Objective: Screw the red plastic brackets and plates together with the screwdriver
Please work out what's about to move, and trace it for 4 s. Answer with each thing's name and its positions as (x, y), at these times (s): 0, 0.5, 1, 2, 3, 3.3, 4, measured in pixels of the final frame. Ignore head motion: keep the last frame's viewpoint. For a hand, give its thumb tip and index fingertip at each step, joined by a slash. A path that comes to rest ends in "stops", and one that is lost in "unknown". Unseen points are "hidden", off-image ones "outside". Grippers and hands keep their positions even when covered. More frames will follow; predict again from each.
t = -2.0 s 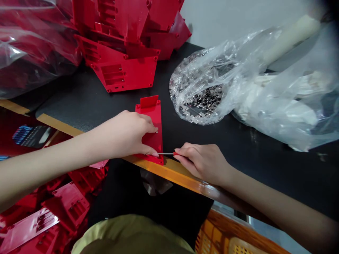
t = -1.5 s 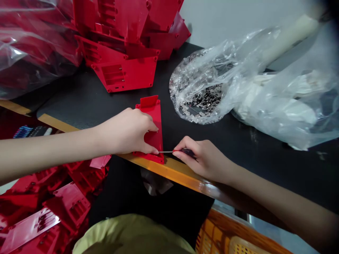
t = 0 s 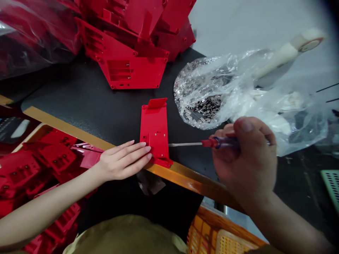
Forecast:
small screwdriver with purple and red handle: (211, 143) (198, 133) (163, 147) (149, 145) (138, 142) (139, 149) (176, 152)
right hand: (223, 119)/(239, 145) (234, 95)/(226, 117) unknown

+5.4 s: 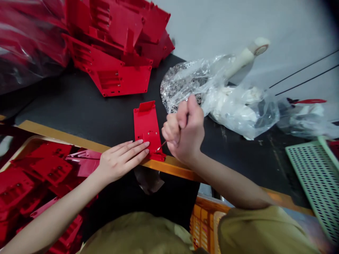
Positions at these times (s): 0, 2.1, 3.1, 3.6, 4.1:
red plastic plate with bracket tab: (147, 131) (153, 142) (158, 141) (158, 144) (157, 144)
small screwdriver with purple and red handle: (166, 142) hidden (202, 138) stops
small metal spring contact: hidden hidden (192, 106) (146, 115) (145, 117)
left hand: (138, 156)/(148, 150) (136, 147)/(160, 126) (139, 119)/(133, 112) (141, 124)/(141, 119) (141, 124)/(141, 118)

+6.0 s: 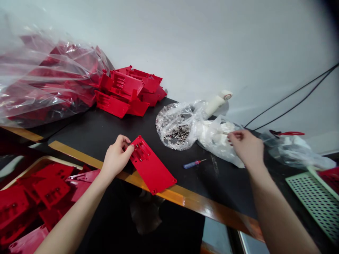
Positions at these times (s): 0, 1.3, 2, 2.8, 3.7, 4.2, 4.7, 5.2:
red plastic plate with bracket tab: (150, 166) (148, 166) (148, 164) (160, 176) (158, 176) stops
small screwdriver with purple and red handle: (194, 164) hidden hidden (203, 155) (149, 143) (149, 144) (148, 146) (148, 149)
small metal spring contact: hidden (132, 147) (137, 145) (141, 162) stops
left hand: (132, 146)/(129, 145) (131, 152)/(130, 144) (131, 151)/(130, 145) (137, 164)/(133, 162) (140, 166)/(138, 172) (139, 167)/(134, 175) (140, 167)/(134, 177) (140, 164)/(136, 174)
right hand: (228, 132)/(228, 133) (133, 146)/(130, 148) (146, 138)/(138, 134) (200, 161)/(198, 158) (151, 139)/(159, 143) (147, 140)/(156, 149) (142, 149)/(154, 143) (139, 149)/(154, 155)

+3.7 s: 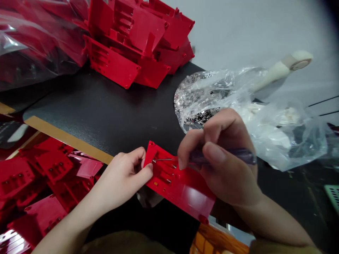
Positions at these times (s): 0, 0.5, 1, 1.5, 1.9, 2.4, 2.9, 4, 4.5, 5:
small screwdriver with purple and red handle: (195, 157) (190, 159) (186, 159) (180, 160) (189, 158) (184, 160) (177, 148) (178, 145) (175, 149) (175, 143)
left hand: (152, 164)/(149, 170) (151, 164)/(144, 175) (151, 164)/(143, 176) (153, 162)/(146, 174) (153, 163)/(149, 172) (153, 164)/(145, 174) (154, 162)/(148, 173) (154, 161)/(150, 173) (155, 164)/(151, 174) (155, 164)/(148, 175)
right hand: (200, 147)/(212, 154) (180, 140)/(195, 159) (164, 154)/(195, 149) (159, 151)/(189, 167) (182, 137)/(211, 163) (171, 141)/(201, 168) (181, 123)/(199, 146) (170, 133)/(192, 135) (169, 135)/(193, 149) (178, 123)/(194, 139)

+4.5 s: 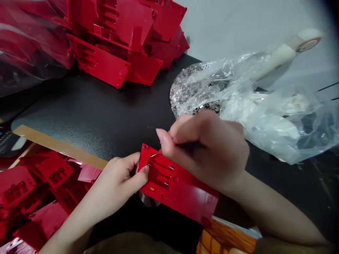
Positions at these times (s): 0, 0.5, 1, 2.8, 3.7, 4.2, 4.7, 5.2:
red plastic plate with bracket tab: (177, 184) (177, 184) (177, 184) (177, 187) (180, 188) (158, 197) (189, 195) hidden
small screwdriver with purple and red handle: (171, 150) (171, 145) (168, 152) (168, 152) (219, 123) (178, 142) (234, 220) (199, 207)
left hand: (150, 167)/(147, 178) (150, 167)/(144, 179) (150, 168)/(143, 181) (150, 168)/(142, 182) (145, 173)/(144, 180) (151, 158)/(147, 156) (185, 180)/(172, 181) unknown
right hand: (159, 137)/(185, 152) (168, 123)/(186, 140) (161, 144)/(184, 160) (165, 136)/(190, 163) (191, 109)/(187, 119) (162, 163)/(161, 149) (199, 218)/(192, 193) outside

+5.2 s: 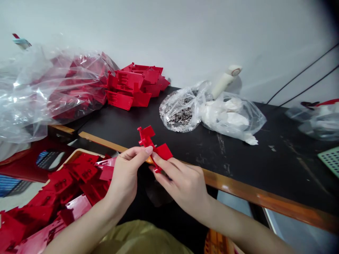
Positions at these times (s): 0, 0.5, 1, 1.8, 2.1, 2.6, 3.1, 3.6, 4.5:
red plastic plate with bracket tab: (155, 149) (152, 143) (145, 139) (139, 146) stops
small screwdriver with purple and red handle: (164, 149) (154, 151) (146, 152) (169, 141) (163, 137) (158, 149) (153, 156) stops
left hand: (151, 148)/(149, 155) (150, 157)/(147, 162) (144, 158)/(142, 156) (141, 161)/(142, 160) stops
right hand: (158, 170)/(151, 158) (154, 154)/(156, 157) (145, 153)/(149, 155) (180, 119)/(174, 129) (166, 123)/(172, 132) (161, 149)/(155, 149) (154, 158)/(149, 156) (153, 155)/(149, 157) (151, 157)/(155, 161)

